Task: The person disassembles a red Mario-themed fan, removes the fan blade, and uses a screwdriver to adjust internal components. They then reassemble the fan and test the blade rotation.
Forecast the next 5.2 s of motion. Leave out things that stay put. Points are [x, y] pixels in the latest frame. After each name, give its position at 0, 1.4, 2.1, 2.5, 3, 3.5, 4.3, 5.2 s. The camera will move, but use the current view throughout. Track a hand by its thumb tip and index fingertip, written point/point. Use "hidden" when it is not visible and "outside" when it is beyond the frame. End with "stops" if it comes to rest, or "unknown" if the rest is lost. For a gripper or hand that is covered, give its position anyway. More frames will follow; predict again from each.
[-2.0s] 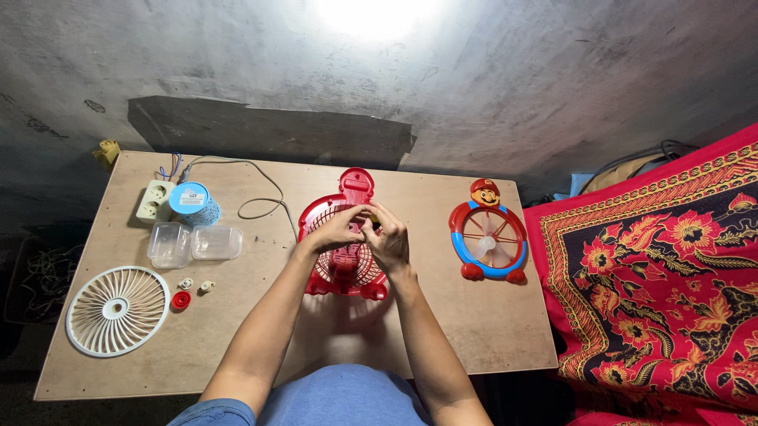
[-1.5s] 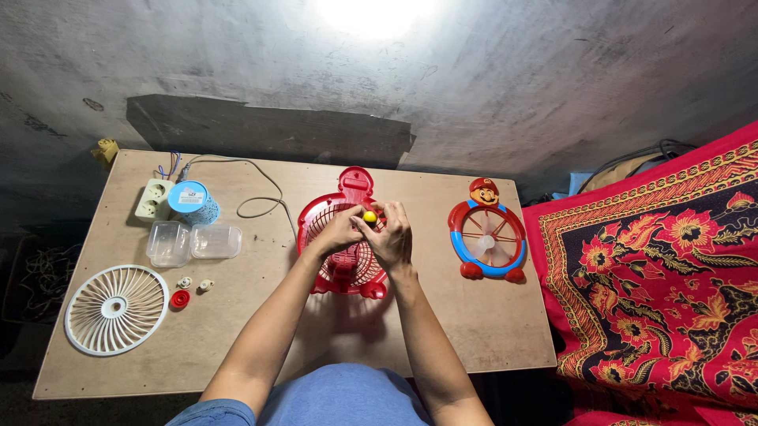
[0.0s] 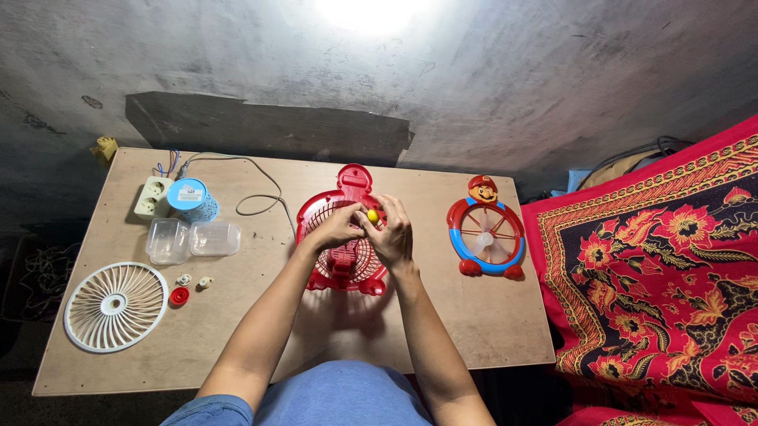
yellow-handled screwdriver: [372, 217] [372, 218] [369, 216] [373, 211] [380, 208] [362, 206] [342, 216] [333, 216]
left hand: [363, 234]/[368, 219] [368, 234]/[376, 219] [359, 234]/[371, 220] [367, 230]/[363, 219] [344, 233]/[352, 214] [348, 236]/[353, 231] [339, 238]/[342, 225] [334, 228]/[332, 215]
right hand: [360, 214]/[374, 196] [366, 222]/[364, 199] [367, 221]/[361, 201] [360, 214]/[379, 198] [372, 210]/[382, 192] [354, 210]/[361, 190] [330, 216]/[332, 199] [324, 218]/[330, 204]

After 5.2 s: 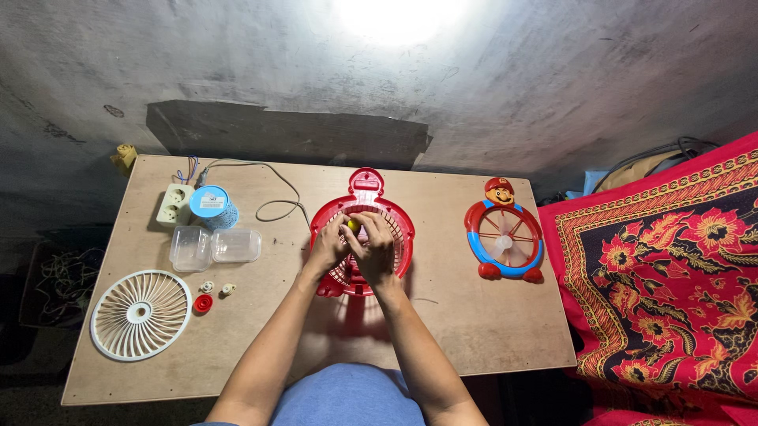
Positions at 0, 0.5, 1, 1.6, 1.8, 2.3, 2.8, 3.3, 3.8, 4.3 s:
left hand: [352, 236]/[350, 223] [351, 235]/[356, 220] [352, 241]/[353, 206] [356, 234]/[353, 217] [357, 239]/[359, 205] [356, 223]/[356, 216] [357, 233]/[364, 219] [360, 236]/[358, 211] [358, 237]/[352, 222] [354, 236]/[363, 224]

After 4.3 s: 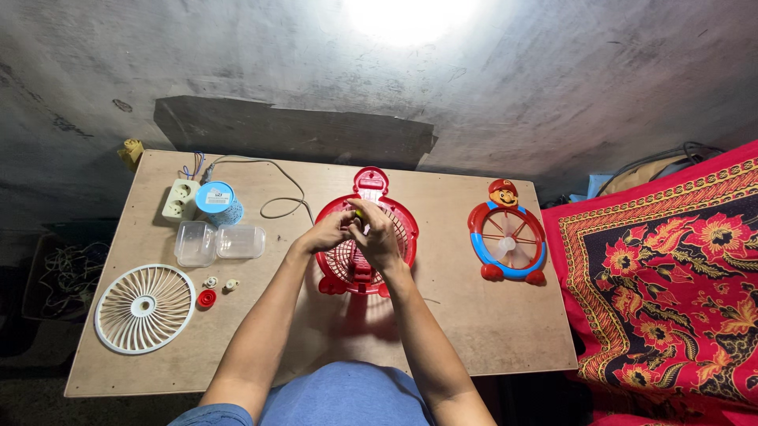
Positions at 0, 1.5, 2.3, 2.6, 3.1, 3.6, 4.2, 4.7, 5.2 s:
left hand: [356, 233]/[366, 221] [358, 229]/[366, 218] [356, 229]/[361, 205] [359, 227]/[357, 214] [355, 226]/[363, 209] [363, 230]/[360, 206] [358, 226]/[355, 214] [354, 230]/[365, 215] [359, 235]/[367, 202]

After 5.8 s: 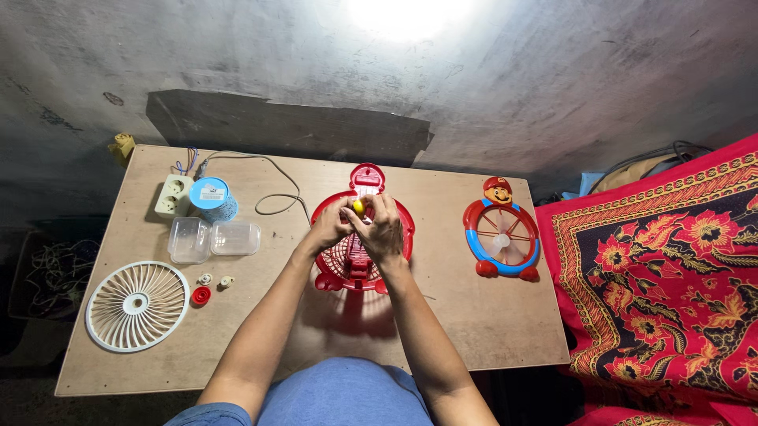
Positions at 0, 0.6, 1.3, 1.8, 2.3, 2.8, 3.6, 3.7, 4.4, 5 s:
right hand: [348, 211]/[363, 199] [348, 212]/[359, 194] [347, 212]/[358, 193] [354, 217]/[355, 202] [347, 211]/[357, 200] [346, 212]/[359, 191] [341, 214]/[355, 192] [341, 213]/[354, 199] [343, 214]/[354, 192] [346, 215]/[346, 196]

